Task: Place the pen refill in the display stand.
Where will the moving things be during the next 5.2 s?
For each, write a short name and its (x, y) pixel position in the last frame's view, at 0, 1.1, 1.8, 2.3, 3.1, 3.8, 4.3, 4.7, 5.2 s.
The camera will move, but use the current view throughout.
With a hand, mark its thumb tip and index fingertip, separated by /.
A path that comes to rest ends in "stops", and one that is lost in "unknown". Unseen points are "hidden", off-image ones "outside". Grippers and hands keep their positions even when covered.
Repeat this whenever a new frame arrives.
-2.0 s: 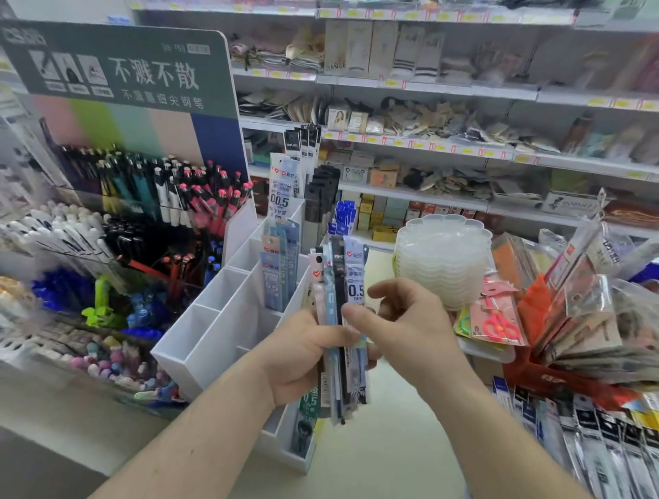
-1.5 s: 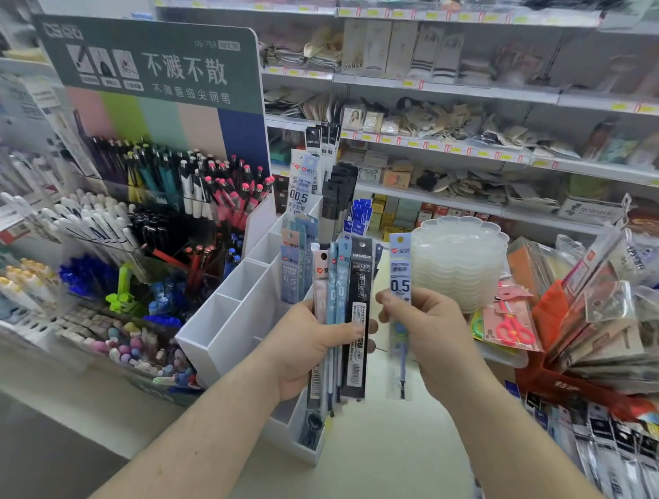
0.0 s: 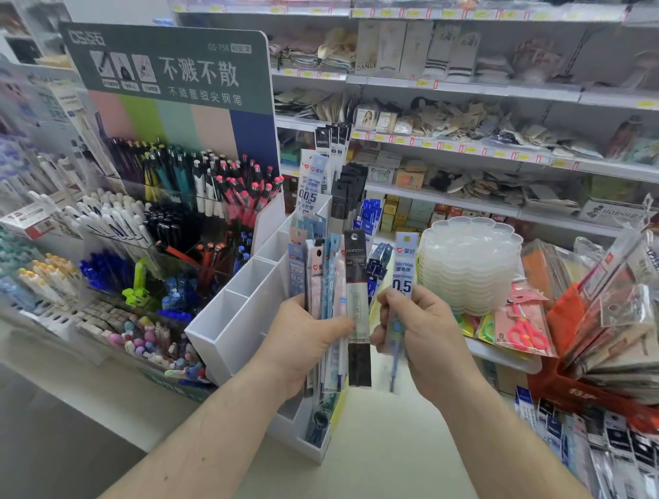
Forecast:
bundle of assorted pen refills: (325, 314) (286, 271) (311, 294) (261, 264) (249, 260) (317, 303) (339, 317) (334, 332) (323, 327)
blue 0.5 pen refill: (399, 311) (358, 207) (378, 272) (385, 243) (310, 188) (307, 195) stops
black and grey pen refill: (357, 307) (342, 202) (344, 199) (344, 199) hidden hidden hidden hidden hidden
pink and light blue refill packs: hidden (303, 259) (328, 288) (278, 253) (265, 251) (342, 284) (394, 307) (373, 326) (361, 320)
left hand: (352, 326)/(349, 303) (315, 272)/(313, 251) (339, 296)/(336, 280) (290, 260)/(284, 244) (273, 252)/(268, 231) (344, 293)/(360, 279) (358, 315)/(365, 300) (369, 319)/(362, 297) (355, 318)/(353, 301)
right hand: (387, 291)/(378, 299) (339, 211)/(343, 218) (374, 250)/(364, 254) (392, 231)/(400, 242) (305, 187)/(310, 196) (316, 253)/(328, 272) (389, 267)/(376, 282) (368, 291)/(370, 305) (365, 287)/(369, 302)

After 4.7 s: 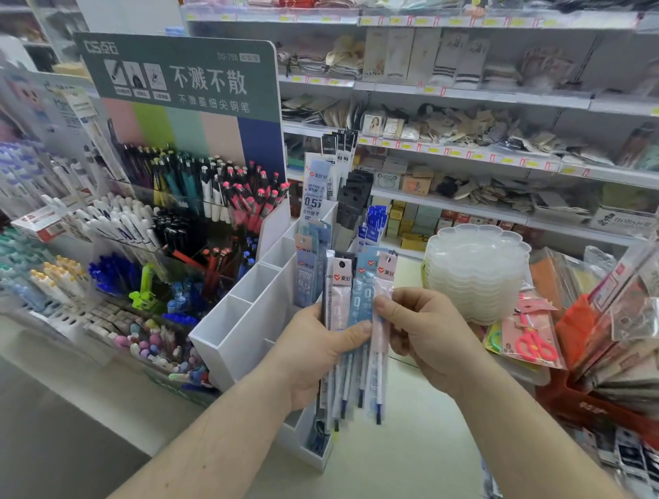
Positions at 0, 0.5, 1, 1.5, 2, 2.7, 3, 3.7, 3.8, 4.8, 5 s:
bundle of assorted pen refills: (338, 340) (327, 334) (307, 323) (244, 278) (241, 283) (244, 284) (252, 284) (325, 320) (333, 322) (330, 315) (324, 319)
pink and light blue refill packs: (377, 334) (365, 328) (370, 313) (348, 259) (325, 246) (321, 256) (310, 260) (300, 268) stops
pink pen refill: (338, 337) (330, 331) (309, 320) (245, 278) (244, 282) (246, 281) (254, 282) (321, 317) (331, 320) (374, 310) (368, 315)
left hand: (373, 327)/(367, 305) (359, 327)/(357, 308) (338, 315)/(338, 301) (266, 258)/(269, 250) (268, 263)/(269, 252) (272, 264)/(272, 251) (277, 265)/(279, 253) (338, 284)/(352, 301) (344, 282)/(359, 303) (344, 316)/(349, 305) (337, 301)/(354, 301)
right hand: (372, 300)/(374, 313) (369, 295)/(374, 311) (378, 287)/(382, 294) (351, 250)/(352, 252) (323, 234)/(323, 235) (317, 252)/(320, 262) (301, 272)/(304, 282) (325, 309)/(348, 283) (324, 346)/(347, 301) (351, 323)/(346, 312) (353, 328)/(340, 315)

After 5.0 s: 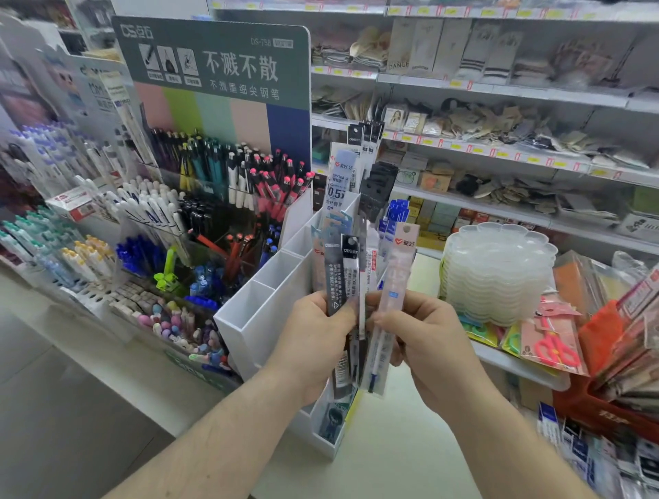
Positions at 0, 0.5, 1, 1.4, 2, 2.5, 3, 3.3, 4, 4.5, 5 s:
bundle of assorted pen refills: (345, 309) (343, 313) (344, 314) (345, 321) (352, 296) (332, 314) (313, 286) (282, 265) (275, 265) (274, 261) (263, 259)
pink pen refill: (390, 307) (387, 311) (403, 308) (422, 291) (421, 292) (406, 299) (413, 273) (420, 196) (354, 172) (398, 182) (373, 237)
blue 0.5 pen refill: (366, 288) (370, 286) (374, 284) (382, 295) (381, 307) (371, 315) (352, 280) (369, 218) (338, 184) (335, 189) (335, 189)
black and grey pen refill: (370, 305) (362, 313) (360, 314) (354, 324) (358, 291) (341, 311) (320, 280) (291, 261) (281, 259) (279, 255) (270, 253)
grey deli pen refill: (336, 309) (334, 297) (334, 309) (332, 305) (327, 305) (323, 306) (306, 281) (273, 257) (264, 257) (262, 253) (254, 251)
left hand: (359, 292)/(375, 293) (354, 284)/(379, 301) (368, 311)/(375, 296) (368, 321)/(379, 305) (395, 339)/(380, 315) (386, 339)/(364, 318) (347, 302)/(340, 296) (316, 271)/(315, 265) (308, 263)/(307, 258) (306, 260)/(305, 255) (302, 257)/(296, 251)
right hand: (374, 319)/(362, 305) (358, 316)/(357, 303) (382, 305)/(370, 299) (377, 299)/(386, 308) (378, 287)/(370, 299) (406, 277)/(381, 312) (371, 258)/(376, 265) (381, 195)/(387, 201) (336, 193)/(347, 196) (395, 170)/(386, 190) (354, 247)/(349, 249)

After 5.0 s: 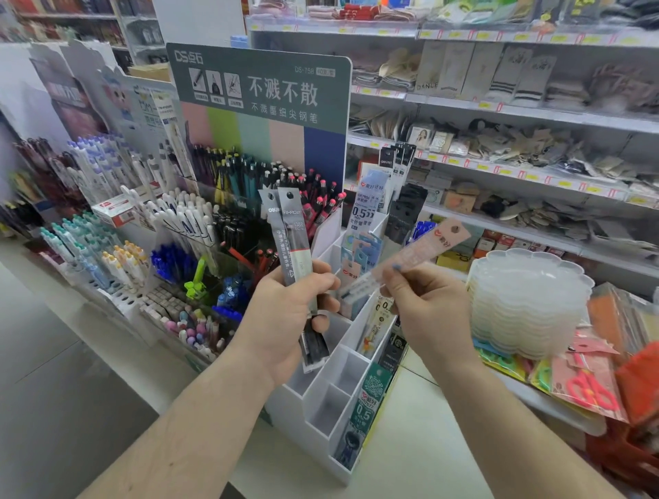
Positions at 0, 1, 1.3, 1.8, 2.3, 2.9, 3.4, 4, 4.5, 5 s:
bundle of assorted pen refills: (295, 278) (362, 328) (380, 338) (381, 347) (383, 356) (350, 309) (333, 304) (349, 332) hidden hidden
pink pen refill: (404, 262) (348, 284) stops
black and grey pen refill: (302, 273) (373, 326) (409, 344) (457, 371) (434, 355) (452, 306) (402, 235) (398, 228) stops
grey deli pen refill: (286, 270) (360, 313) (386, 328) (393, 333) (400, 334) (362, 305) (346, 299) (362, 325) (468, 287) (396, 352)
white deli pen refill: hidden hidden (374, 333) (375, 349) (377, 359) (339, 314) (322, 304) (338, 332) (334, 343) (351, 369)
left hand: (332, 278)/(328, 273) (401, 339)/(400, 331) (401, 337)/(427, 340) (398, 330)/(416, 329) (402, 340)/(418, 347) (363, 303)/(369, 309) (349, 288)/(354, 296) (365, 314)/(370, 319) (348, 319)/(370, 329) (358, 329)/(376, 330)
right hand: (383, 270)/(379, 272) (366, 302)/(380, 301) (416, 308)/(423, 326) (454, 318)/(443, 328) (441, 313)/(436, 330) (467, 288)/(467, 289) (409, 219)/(408, 224) (402, 238)/(400, 248) (479, 266)/(474, 278) (387, 359)/(394, 376)

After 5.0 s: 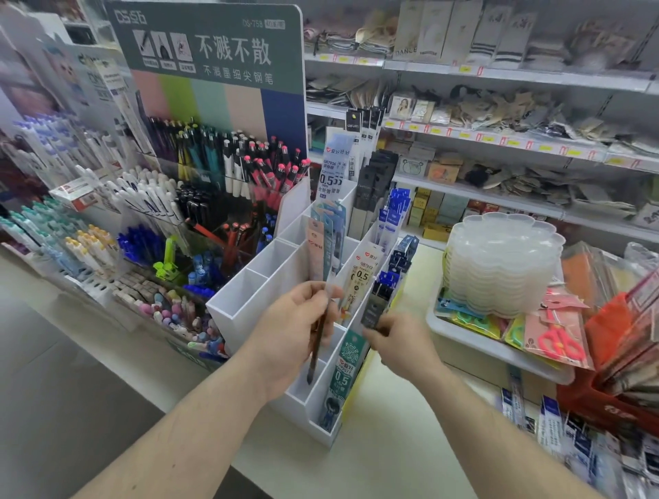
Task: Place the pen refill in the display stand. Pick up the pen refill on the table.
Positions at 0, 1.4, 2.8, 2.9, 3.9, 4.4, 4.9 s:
grey deli pen refill: (373, 319) hidden hidden (361, 338) stops
white deli pen refill: (319, 334) (404, 113) (359, 147) (359, 147) hidden hidden hidden
bunch of black and blue topped refills: hidden hidden hidden hidden (516, 467) (498, 465) (468, 467)
few pale blue refill packs: hidden hidden hidden hidden hidden (594, 466) (568, 443)
left hand: (326, 296)/(343, 296) (319, 219)/(324, 190) (426, 325)/(433, 313) (451, 363)/(461, 350) (535, 476)/(544, 454) (511, 466)/(522, 449) (464, 429)/(464, 433)
right hand: (364, 326)/(371, 342) (412, 96)/(408, 119) (417, 235)/(419, 237) (448, 283)/(449, 288) outside (542, 493)/outside (519, 452)/(535, 493)

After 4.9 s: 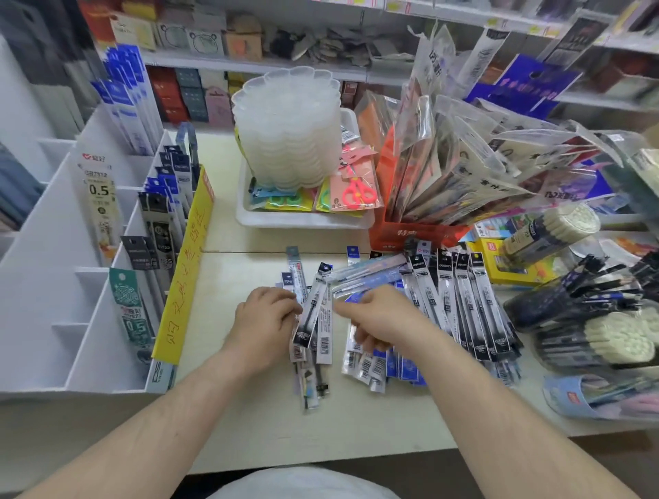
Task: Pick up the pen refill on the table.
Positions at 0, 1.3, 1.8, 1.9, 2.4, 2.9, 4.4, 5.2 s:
bunch of black and blue topped refills: (307, 334) (220, 252) (231, 294) (235, 297) (232, 301) (275, 325) (229, 299) (230, 284)
few pale blue refill packs: (369, 276) (330, 287) (326, 294) (326, 297) (337, 304) (312, 273) hidden hidden
left hand: (292, 307)/(301, 308) (243, 264)/(243, 252) (255, 301)/(234, 270) (255, 306)/(249, 288) (253, 300)/(253, 299) (315, 327)/(310, 317) (259, 291)/(258, 280) (259, 306)/(246, 306)
right hand: (336, 303)/(355, 326) (337, 308)/(316, 265) (316, 321)/(352, 284) (316, 321)/(344, 287) (327, 297)/(328, 289) (298, 287)/(285, 278) (257, 357)/(247, 281) (336, 308)/(338, 300)

